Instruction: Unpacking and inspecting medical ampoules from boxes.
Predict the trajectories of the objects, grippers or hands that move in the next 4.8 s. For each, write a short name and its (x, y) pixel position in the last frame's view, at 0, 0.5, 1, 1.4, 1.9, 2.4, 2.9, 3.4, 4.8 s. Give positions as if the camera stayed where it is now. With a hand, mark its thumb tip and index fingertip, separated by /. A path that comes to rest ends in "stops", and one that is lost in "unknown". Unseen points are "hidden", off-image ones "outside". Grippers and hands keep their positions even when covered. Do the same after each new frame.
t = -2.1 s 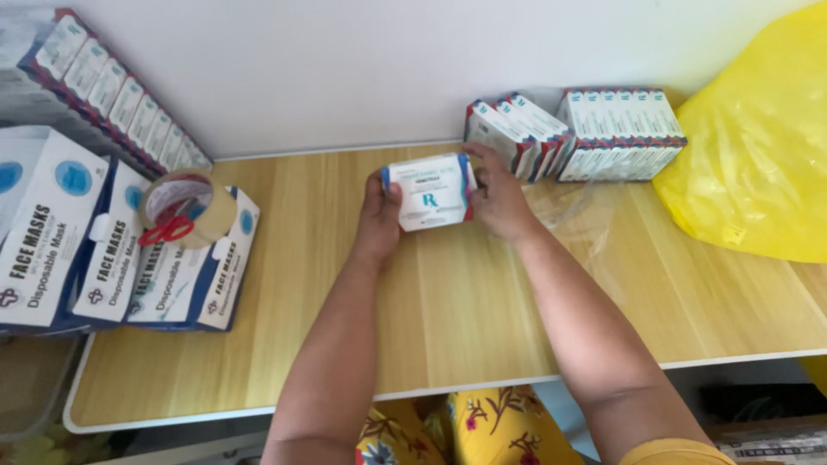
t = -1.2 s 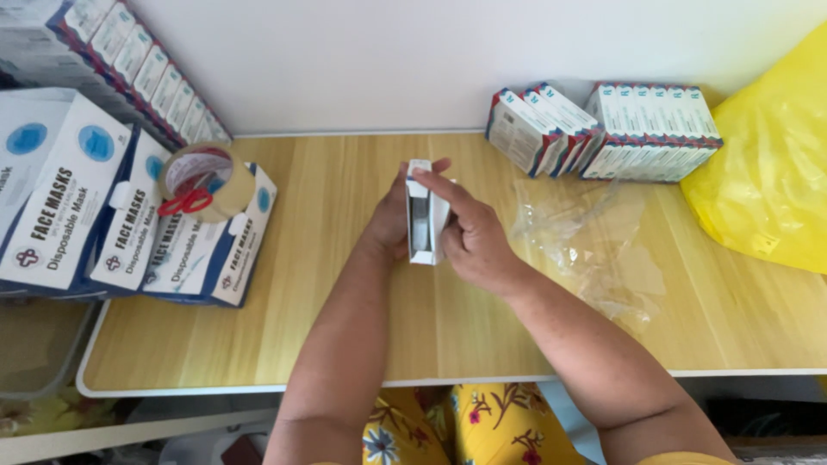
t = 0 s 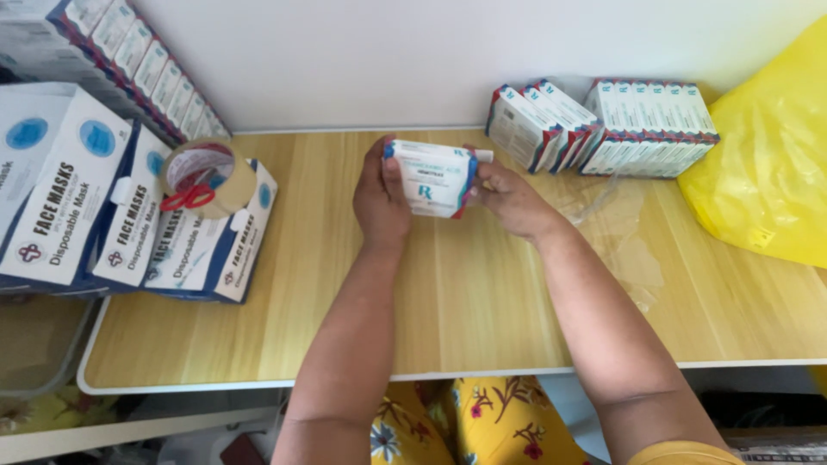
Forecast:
white Rx medicine box: (432, 180) (425, 179) (391, 161) (439, 196) (448, 208) stops
clear plastic ampoule tray: hidden hidden (483, 155) (481, 151) (469, 157) (467, 161) (466, 161) (465, 164) (458, 179)
white-labelled glass ampoule: hidden hidden (482, 168) (477, 167) (470, 169) (468, 173) (465, 174) (465, 175) hidden
white-labelled glass ampoule: hidden hidden (466, 167) (461, 164) (455, 170) (454, 174) (450, 175) (450, 177) hidden
white-labelled glass ampoule: hidden hidden (452, 165) (445, 162) (439, 168) (438, 176) (435, 176) (434, 180) hidden
left hand: (391, 158)/(389, 140) (388, 152)/(385, 148) (351, 155)/(346, 149) (406, 170)/(372, 144) (441, 178)/(446, 174) (449, 182)/(444, 184) (446, 180)/(441, 182) (453, 187)/(438, 184) (462, 192)/(439, 185)
right hand: (468, 194)/(456, 179) (463, 185)/(461, 181) (521, 141)/(512, 144) (528, 140)/(521, 142) (504, 151)/(494, 136) (473, 174)/(489, 142) (470, 176)/(487, 143) (470, 178)/(486, 142) (487, 173)/(491, 155)

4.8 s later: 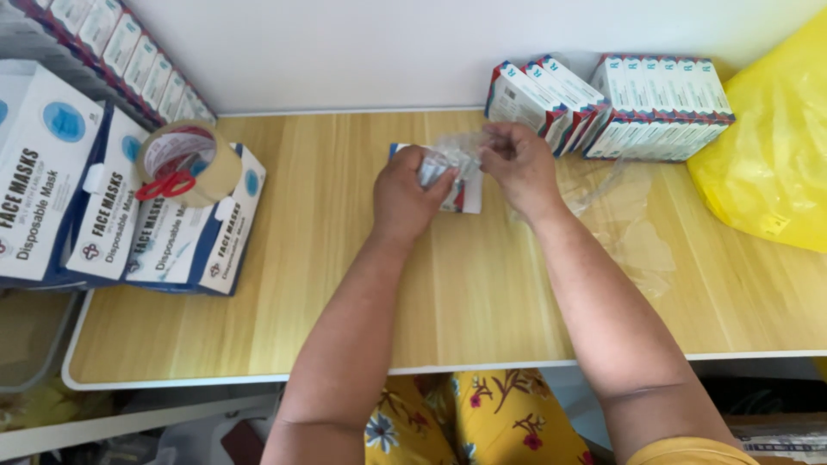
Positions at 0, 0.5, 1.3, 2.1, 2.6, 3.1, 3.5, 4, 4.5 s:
clear plastic ampoule tray: (452, 158) (449, 152) (422, 140) (437, 143) (407, 130) (425, 132) (447, 137) (406, 111) (419, 116)
white-labelled glass ampoule: hidden hidden (445, 153) (460, 160) (474, 161) stops
white-labelled glass ampoule: hidden hidden (428, 158) (436, 155) (412, 145) (428, 146) (452, 150) (473, 133) (496, 130)
white-labelled glass ampoule: hidden hidden (412, 157) (422, 160) (398, 151) (413, 150) (440, 158) (398, 135) (409, 136)
white-labelled glass ampoule: hidden hidden (395, 158) (408, 164) (384, 156) (398, 157) (427, 166) (385, 146) (396, 147)
left hand: (456, 172)/(432, 165) (447, 168)/(421, 166) (426, 152)/(420, 149) (438, 162)/(421, 151) (415, 148)/(391, 134) (425, 157)/(412, 132) (449, 166)/(438, 137) (409, 143)/(393, 124) (422, 146)/(404, 125)
right hand: (482, 151)/(486, 133) (484, 146)/(488, 131) (489, 138)/(493, 120) (470, 145)/(480, 138) (477, 153)/(481, 144) (481, 143)/(479, 124) (450, 156)/(453, 132) (484, 134)/(485, 118) (519, 108)/(512, 90)

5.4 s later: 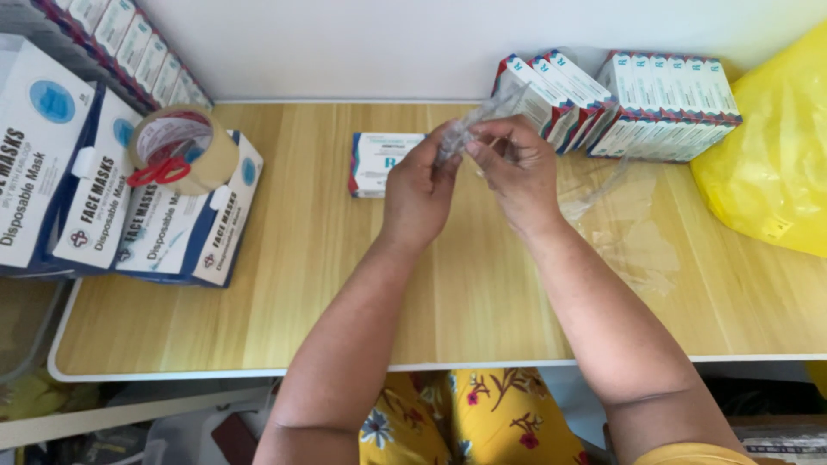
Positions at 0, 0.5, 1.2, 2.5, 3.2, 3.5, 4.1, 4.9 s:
clear plastic ampoule tray: (476, 119) (447, 108) (460, 116) (467, 123) (455, 124) (465, 134) stops
white-labelled glass ampoule: (506, 158) (503, 173) hidden hidden hidden hidden hidden (541, 161)
white-labelled glass ampoule: (451, 137) (468, 139) hidden hidden hidden hidden hidden (518, 141)
white-labelled glass ampoule: (415, 138) (419, 135) (440, 143) (499, 141) (510, 136) (500, 154) stops
left hand: (456, 157)/(451, 123) (436, 143)/(425, 114) (427, 137)/(440, 116) (432, 137)/(449, 132) (408, 123)/(436, 123) (409, 127)/(440, 129) (414, 130)/(444, 133) (419, 135)/(443, 137)
right hand: (471, 148)/(476, 136) (497, 129)/(494, 123) (472, 149)/(465, 137) (528, 112)/(530, 115) (536, 101)/(540, 95) (512, 123)/(516, 108) (511, 129)/(527, 112) (548, 109)/(536, 116)

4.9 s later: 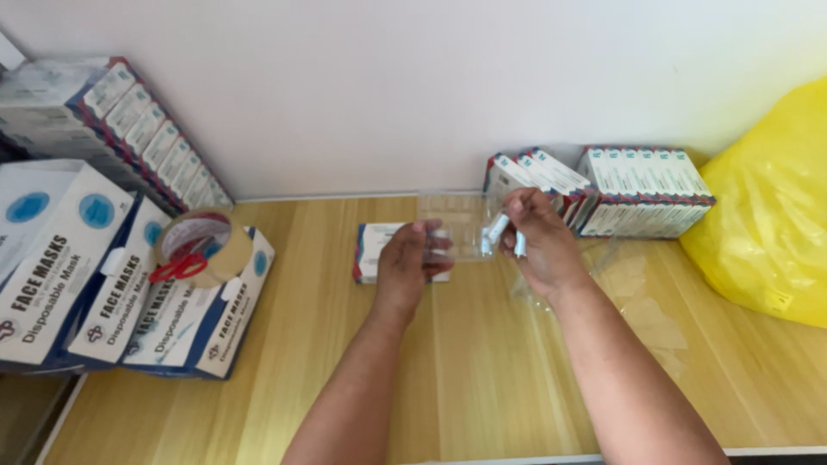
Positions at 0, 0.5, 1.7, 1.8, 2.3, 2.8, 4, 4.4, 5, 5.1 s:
clear plastic ampoule tray: (456, 226) (455, 229) (464, 228) (466, 230) (477, 238) (471, 234) (468, 227) (481, 236) (434, 212) (436, 212)
white-labelled glass ampoule: hidden hidden hidden hidden hidden hidden (464, 246) (467, 252) (424, 229) (425, 228)
white-labelled glass ampoule: (519, 244) hidden (513, 238) (484, 228) (475, 254) (468, 248) hidden hidden (439, 225) (439, 224)
white-labelled glass ampoule: (498, 229) (483, 244) (478, 239) (480, 246) (482, 246) (484, 246) hidden hidden (453, 222) (453, 221)
white-labelled glass ampoule: (486, 243) hidden (492, 239) (494, 244) (498, 245) (501, 246) hidden hidden (466, 218) (467, 217)
left hand: (415, 227)/(437, 227) (414, 227)/(437, 228) (423, 229)/(442, 228) (427, 230)/(446, 230) (437, 235)/(455, 237) (427, 233)/(447, 232) (427, 232)/(445, 226) (472, 261)/(460, 241) (414, 228)/(413, 224) (408, 226)/(412, 223)
right hand: (519, 203)/(511, 208) (488, 226)/(491, 215) (526, 203)/(527, 202) (508, 212)/(516, 209) (478, 232)/(498, 197) (468, 250)/(494, 200) (477, 235)/(485, 227) (470, 240)/(485, 218) (498, 235)/(503, 211) (498, 238)/(501, 218)

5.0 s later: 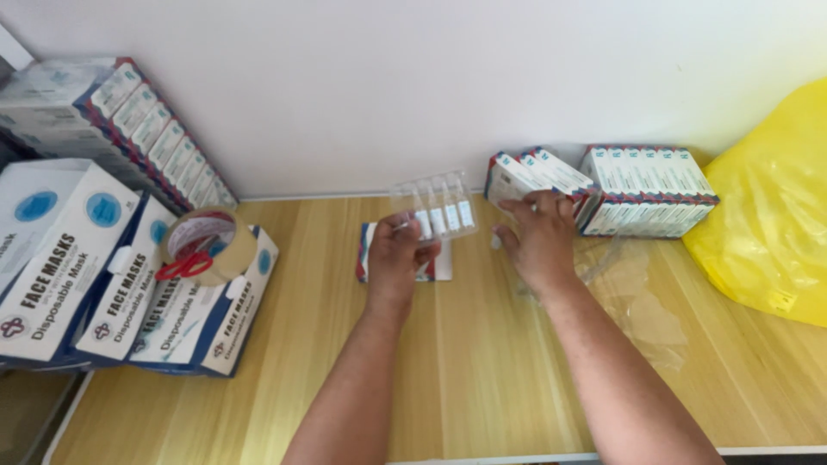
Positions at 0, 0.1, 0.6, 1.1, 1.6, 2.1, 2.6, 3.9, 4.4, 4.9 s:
white Rx medicine box: (403, 254) (403, 254) (403, 254) (403, 254) (403, 254) (400, 250) (407, 256) (421, 246) (439, 239) (439, 228)
clear plastic ampoule tray: (433, 208) (435, 207) (472, 225) (488, 237) (486, 224) (472, 243) (476, 278) (474, 254) (489, 231) (485, 226)
white-labelled glass ampoule: (496, 242) (496, 242) (470, 239) (458, 244) (457, 229) (454, 243) (449, 298) hidden hidden hidden
white-labelled glass ampoule: (423, 225) (423, 224) (447, 236) (474, 249) (471, 232) (465, 248) (462, 293) hidden hidden hidden
white-labelled glass ampoule: (438, 221) (438, 220) (454, 226) (469, 231) (485, 237) (477, 254) (475, 289) (465, 260) hidden hidden
white-labelled glass ampoule: (452, 217) (452, 216) (468, 224) (484, 233) (500, 241) (488, 260) (489, 284) (479, 262) (485, 243) hidden
white-labelled glass ampoule: (465, 213) (466, 212) (482, 224) (498, 235) (513, 247) (508, 265) (503, 281) (490, 263) (497, 239) hidden
left hand: (413, 224)/(412, 220) (407, 222)/(411, 218) (454, 245)/(455, 234) (460, 247)/(464, 243) (425, 237)/(428, 212) (405, 249)/(379, 222) (400, 245)/(382, 224) (406, 237)/(393, 217) (410, 234)/(398, 214) (406, 230)/(391, 206)
right hand: (498, 230)/(502, 206) (497, 233)/(500, 213) (482, 228)/(482, 217) (477, 230)/(527, 177) (506, 207)/(514, 195) (486, 224)/(489, 215) (479, 258)/(475, 255) (481, 238)/(490, 224) (503, 206)/(506, 208) (493, 215)/(502, 209)

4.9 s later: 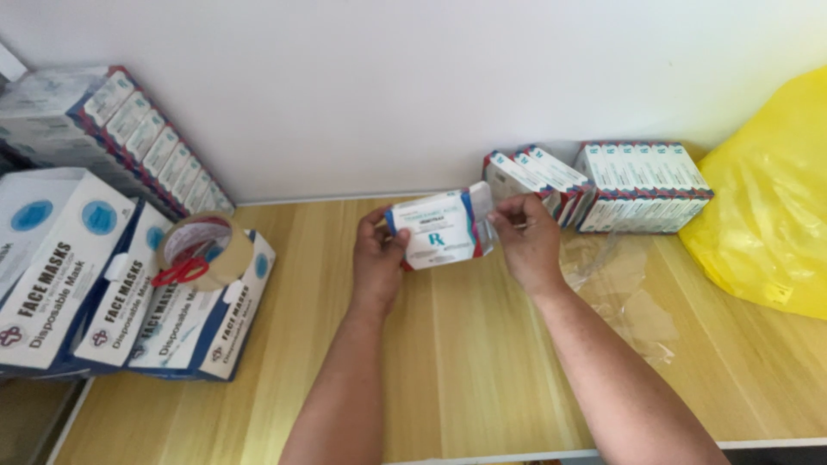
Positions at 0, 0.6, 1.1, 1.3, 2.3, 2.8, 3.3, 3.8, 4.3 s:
white Rx medicine box: (435, 230) (416, 227) (418, 240) (412, 229) (431, 233) (431, 236) (427, 231) (422, 230) (409, 219)
left hand: (406, 232)/(390, 208) (388, 228)/(376, 211) (390, 231)/(382, 213) (384, 228)/(376, 211) (398, 229)/(387, 205) (398, 229)/(391, 208) (394, 228)/(384, 207) (390, 231)/(376, 213) (376, 225)/(360, 210)
right hand: (493, 214)/(501, 208) (468, 253)/(457, 217) (461, 270)/(455, 202) (463, 262)/(449, 206) (474, 228)/(480, 212) (473, 231)/(479, 216) (474, 233)/(473, 212) (469, 243)/(462, 215) (468, 240)/(465, 221)

